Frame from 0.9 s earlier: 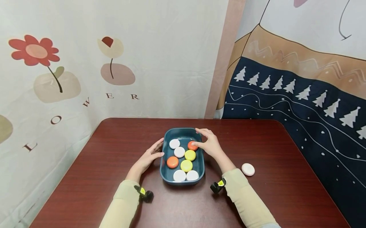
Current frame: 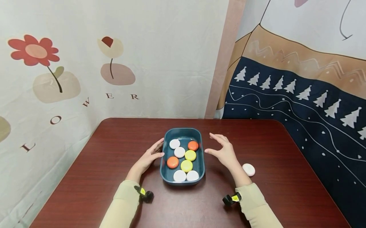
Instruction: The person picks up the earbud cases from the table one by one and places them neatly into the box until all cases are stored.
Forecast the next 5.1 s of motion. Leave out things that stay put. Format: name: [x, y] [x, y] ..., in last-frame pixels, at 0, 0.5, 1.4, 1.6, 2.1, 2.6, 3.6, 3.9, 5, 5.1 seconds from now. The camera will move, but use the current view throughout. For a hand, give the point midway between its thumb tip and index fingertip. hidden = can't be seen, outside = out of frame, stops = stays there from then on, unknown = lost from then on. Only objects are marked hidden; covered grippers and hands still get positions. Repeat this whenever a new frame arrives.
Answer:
right hand: [202, 142] [214, 147] [235, 155] [239, 157] [245, 162] [244, 165] [242, 168] [242, 169] [240, 165] [238, 164]

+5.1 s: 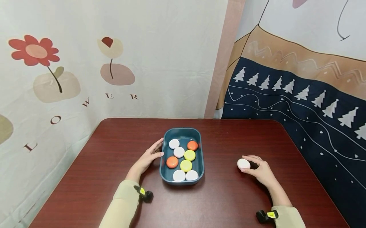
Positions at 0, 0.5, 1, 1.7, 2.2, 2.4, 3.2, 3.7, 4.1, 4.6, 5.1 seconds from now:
round white earbud case: [244, 164] [238, 161] [230, 155] [219, 149] [209, 142] [206, 140] [193, 139] [189, 139] [187, 139] [186, 137] [183, 140]
right hand: [237, 164] [232, 161] [225, 155] [213, 147] [202, 140] [199, 139] [187, 138] [182, 138] [180, 138] stops

